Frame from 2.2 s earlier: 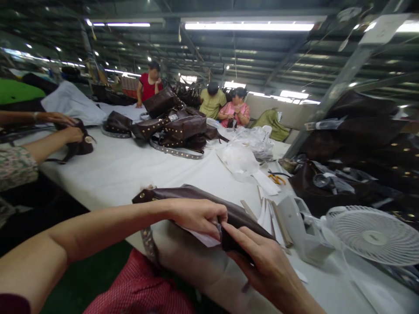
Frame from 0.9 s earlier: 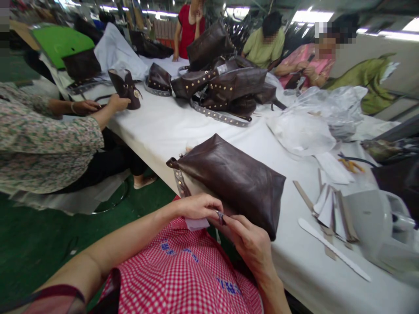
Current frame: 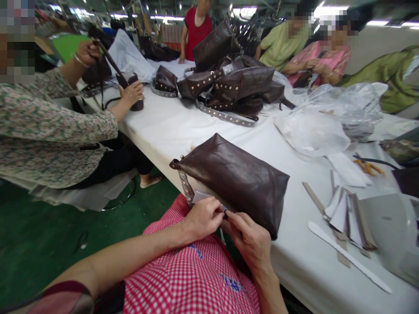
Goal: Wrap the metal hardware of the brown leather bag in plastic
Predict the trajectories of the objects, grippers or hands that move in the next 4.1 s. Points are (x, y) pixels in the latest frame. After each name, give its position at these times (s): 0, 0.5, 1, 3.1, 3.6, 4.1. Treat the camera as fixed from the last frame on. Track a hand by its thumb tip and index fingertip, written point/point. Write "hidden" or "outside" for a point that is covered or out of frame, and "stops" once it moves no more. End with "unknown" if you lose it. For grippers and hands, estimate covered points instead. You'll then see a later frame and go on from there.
small clear plastic sleeve: (207, 201) (204, 198) (206, 197) (219, 228) (219, 233) (219, 233)
left hand: (220, 213)/(221, 217) (219, 214)/(219, 217) (219, 213)/(219, 219) (222, 233)/(226, 232) (220, 239)/(229, 214) (221, 240)/(230, 209)
right hand: (232, 220)/(226, 212) (232, 221)/(225, 213) (230, 220)/(224, 214) (232, 233)/(225, 232) (241, 231)/(231, 234) (226, 231)/(230, 242)

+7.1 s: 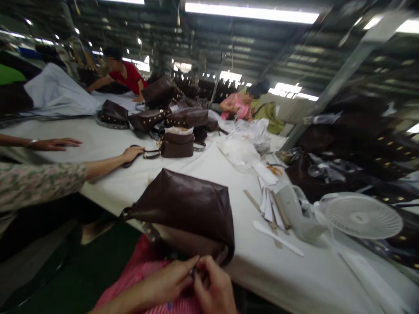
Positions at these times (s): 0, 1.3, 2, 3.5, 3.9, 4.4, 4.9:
brown leather bag with studded strap: (185, 212) (192, 211) (193, 202) (187, 190) stops
small clear plastic sleeve: hidden (171, 279) (176, 258) (187, 198) stops
left hand: (198, 282)/(210, 269) (195, 260)/(192, 278) (196, 251)/(195, 254) (204, 213)/(204, 217) stops
right hand: (198, 276)/(196, 278) (208, 271)/(197, 261) (208, 245)/(213, 254) (212, 211)/(210, 216) (211, 214)/(209, 221) stops

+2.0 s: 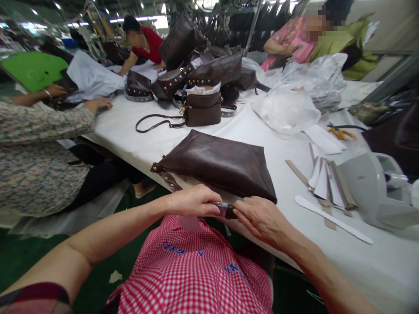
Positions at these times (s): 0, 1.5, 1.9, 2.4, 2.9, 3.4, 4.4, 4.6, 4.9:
brown leather bag with studded strap: (217, 168) (209, 155) stops
small clear plastic sleeve: (200, 218) (210, 164) (208, 167) (208, 166) (209, 168) stops
left hand: (220, 215)/(219, 217) (229, 180)/(229, 184) (227, 180)/(229, 182) (230, 181)/(228, 184) (227, 181)/(227, 184) stops
right hand: (233, 211)/(239, 219) (240, 178)/(237, 184) (238, 181)/(236, 188) (237, 182)/(234, 186) (237, 184)/(234, 186) (237, 185)/(234, 186) stops

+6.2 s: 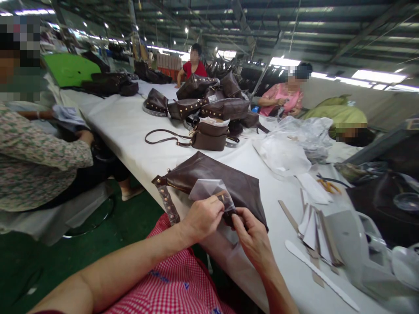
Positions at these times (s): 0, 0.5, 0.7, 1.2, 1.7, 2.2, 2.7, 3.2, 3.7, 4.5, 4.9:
brown leather bag with studded strap: (214, 183) (214, 183) (214, 183) (214, 183) (214, 183) (214, 184) (213, 185) (210, 192) (208, 197) stops
small clear plastic sleeve: (209, 191) (210, 192) (210, 191) (208, 192) (207, 194) (207, 196) (199, 215) (188, 240) (183, 251) (184, 261) (182, 269)
left hand: (222, 212)/(222, 216) (219, 211)/(221, 214) (219, 212)/(220, 216) (221, 211)/(222, 216) (222, 212)/(223, 216) (219, 213)/(222, 216) (223, 210)/(223, 211) (213, 228)/(211, 241) (203, 243)/(207, 250) (203, 256)/(205, 258) (205, 262)/(204, 265)
right hand: (233, 214)/(228, 216) (232, 215)/(228, 215) (233, 215)/(228, 213) (231, 217)/(227, 216) (231, 218)/(226, 218) (230, 215)/(227, 212) (230, 221)/(224, 215) (223, 241)/(214, 234) (212, 250)/(203, 243) (220, 258)/(217, 260) (215, 257)/(219, 252)

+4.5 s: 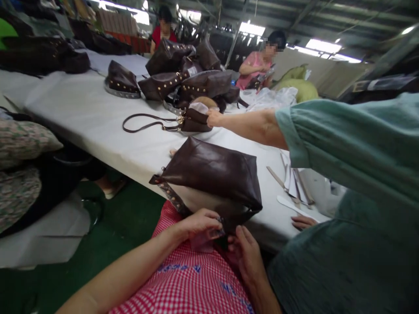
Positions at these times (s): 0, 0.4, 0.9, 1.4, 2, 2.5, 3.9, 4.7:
brown leather bag with studded strap: (209, 179) (211, 178) (208, 175) (204, 175) (219, 172) (220, 172) stops
small clear plastic sleeve: (206, 238) (206, 245) (212, 238) (218, 238) (225, 238) (223, 234) (229, 232) (230, 232)
left hand: (222, 228)/(223, 230) (224, 233)/(223, 236) (230, 230)/(237, 222) (232, 226)/(224, 232) (239, 230)/(235, 235) (229, 228)/(224, 236) (244, 220)/(238, 228) (240, 225)/(238, 231)
right hand: (237, 226)/(231, 228) (231, 226)/(231, 221) (233, 226)/(230, 216) (236, 221)/(235, 215) (245, 224)/(241, 219) (245, 222)/(242, 217) (250, 230)/(247, 235) (249, 229)/(246, 232)

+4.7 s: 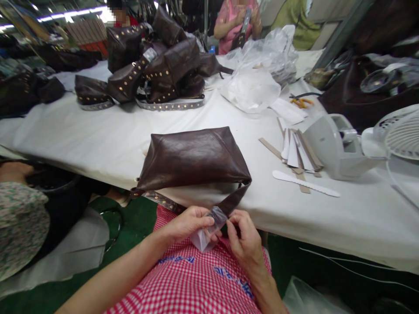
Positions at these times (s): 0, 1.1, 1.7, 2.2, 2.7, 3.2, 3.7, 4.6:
small clear plastic sleeve: (208, 229) (222, 200) (203, 211) (212, 220) (204, 237) (202, 241) (205, 245) (209, 219)
left hand: (215, 221)/(219, 226) (217, 203)/(222, 193) (230, 193)/(233, 205) (233, 198)/(237, 211) (235, 209)/(226, 215) (232, 211)/(225, 217) (235, 225)/(229, 218) (196, 225)/(201, 228)
right hand: (230, 222)/(228, 226) (230, 196)/(227, 201) (234, 199)/(231, 201) (239, 197)/(237, 203) (239, 206)/(241, 212) (234, 208)/(233, 210) (229, 211)/(234, 218) (223, 216)/(220, 220)

